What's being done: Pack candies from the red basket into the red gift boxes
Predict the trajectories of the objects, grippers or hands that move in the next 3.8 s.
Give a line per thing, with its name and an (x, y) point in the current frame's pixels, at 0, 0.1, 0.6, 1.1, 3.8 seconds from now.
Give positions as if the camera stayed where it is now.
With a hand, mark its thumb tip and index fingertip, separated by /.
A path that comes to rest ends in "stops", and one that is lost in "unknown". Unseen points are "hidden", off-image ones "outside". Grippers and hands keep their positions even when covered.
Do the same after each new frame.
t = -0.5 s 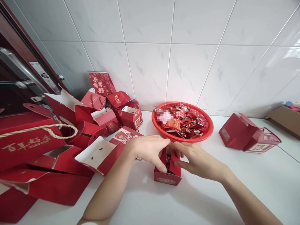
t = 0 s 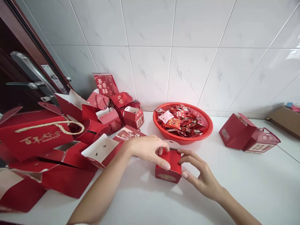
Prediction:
small red gift box with gold emblem: (169, 166) (169, 166) (170, 165) (179, 164) (247, 140)
left hand: (170, 171)/(167, 156) (168, 176)/(166, 159) (167, 159)/(168, 151) (172, 156)/(178, 156) unknown
right hand: (181, 171)/(179, 166) (180, 177)/(179, 165) (182, 167)/(184, 155) (174, 173)/(177, 161) unknown

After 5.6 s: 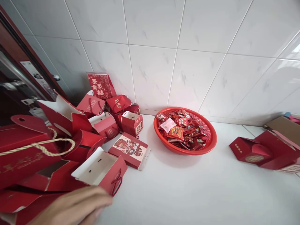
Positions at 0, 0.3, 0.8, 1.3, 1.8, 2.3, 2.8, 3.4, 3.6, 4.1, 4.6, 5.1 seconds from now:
open red gift box with red cord handles: (101, 171) (107, 171) (152, 169) (183, 179) (179, 176) (171, 181) (167, 172) stops
pink candy packet: (168, 125) (168, 125) (168, 125) (168, 125) (168, 125) (168, 125) (168, 125) (170, 125) (171, 123) (179, 125) stops

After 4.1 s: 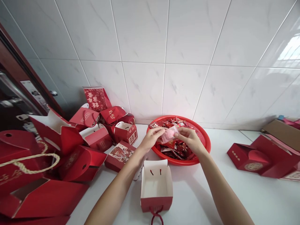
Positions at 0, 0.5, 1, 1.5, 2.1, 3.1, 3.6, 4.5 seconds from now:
pink candy packet: (170, 134) (170, 133) (170, 134) (161, 126) stops
left hand: (167, 130)/(169, 130) (170, 136)/(171, 134) (169, 134)/(169, 131) (158, 124)/(157, 125) (159, 125)/(155, 121) (160, 126)/(158, 125) stops
right hand: (173, 133)/(172, 134) (173, 134)/(171, 133) (173, 133)/(172, 134) (187, 143)/(190, 144) (185, 132)/(189, 139) (189, 144)/(190, 148) (189, 136)/(186, 135) (188, 125)/(190, 129)

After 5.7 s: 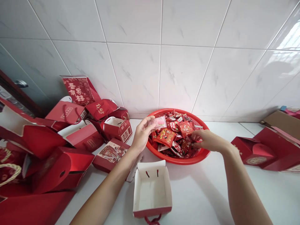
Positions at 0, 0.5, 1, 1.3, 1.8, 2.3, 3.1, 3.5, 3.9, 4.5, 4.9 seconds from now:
red and white candy packet: hidden (192, 143) (184, 129) (170, 130) (165, 135) (165, 134) (164, 133) (164, 133) (164, 130) (164, 131) (165, 134)
dark red candy with white heart label: hidden hidden hidden hidden hidden hidden hidden hidden (178, 135) (186, 121) (169, 127)
left hand: (158, 123)/(155, 119) (158, 123)/(155, 119) (159, 124)/(157, 119) (161, 125)/(161, 124) (162, 127)/(163, 125) (161, 126)/(159, 126) stops
right hand: (196, 144)/(194, 143) (190, 141)/(195, 145) (183, 127)/(185, 130) (171, 132)/(174, 130) (165, 136)/(172, 135) (174, 154)/(180, 152) (174, 146)/(182, 146) (172, 144)/(176, 148) (181, 131)/(181, 133) (190, 119)/(192, 122) (174, 126)/(177, 124)

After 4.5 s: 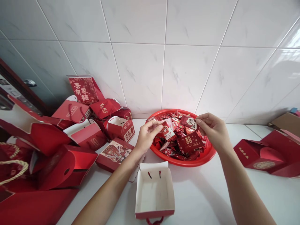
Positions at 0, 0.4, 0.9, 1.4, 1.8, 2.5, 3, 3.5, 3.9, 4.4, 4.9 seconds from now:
red and white candy packet: (167, 132) (167, 135) (167, 134) (166, 137) (163, 131) (162, 131) (162, 131) (162, 130) (156, 125) stops
dark red candy with white heart label: (189, 122) (173, 128) (174, 126) (171, 129) (166, 120) (166, 120) (166, 120) (165, 119) (157, 113) stops
large dark red packet with gold lettering: (189, 142) (189, 142) (189, 142) (189, 142) (189, 142) (191, 149) (191, 140) (195, 125) hidden hidden hidden
white snack packet with red lettering: hidden hidden hidden hidden hidden hidden hidden hidden (182, 135) (183, 135) (183, 144)
left hand: (165, 126)/(162, 126) (165, 126)/(162, 126) (165, 126)/(162, 128) (165, 126)/(165, 127) (161, 122)/(159, 124) (160, 122)/(158, 123) (160, 122)/(158, 123) (159, 121)/(157, 123) (153, 118)/(149, 121) stops
right hand: (194, 120)/(196, 122) (178, 127)/(180, 124) (180, 127)/(181, 126) (177, 129)/(177, 129) (183, 132)/(181, 131) (190, 136)/(187, 139) (198, 140)/(188, 134) (196, 127)/(195, 124) (189, 128)/(186, 128) (184, 136)/(181, 124) (184, 142)/(190, 141)

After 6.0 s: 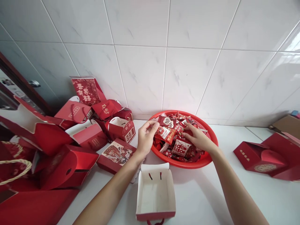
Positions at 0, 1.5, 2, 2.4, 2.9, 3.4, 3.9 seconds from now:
red and white candy packet: (163, 132) (164, 136) (167, 141) (168, 142) (167, 141) (165, 140) (161, 138)
dark red candy with white heart label: (166, 121) (171, 126) hidden hidden hidden hidden (170, 126)
red candy packet with green dot: hidden (189, 120) (179, 128) (179, 129) (183, 136) (183, 127) (188, 125)
left hand: (160, 123)/(158, 124) (164, 125)/(163, 127) (167, 127)/(168, 131) (168, 128)/(169, 131) (169, 133)/(173, 137) (164, 128)/(168, 131) (160, 125)/(162, 128)
right hand: (183, 132)/(181, 124) (192, 123)/(190, 119) (181, 130)/(180, 124) (178, 131)/(178, 124) (177, 138)/(179, 135) (182, 132)/(187, 131) (187, 127)/(189, 129)

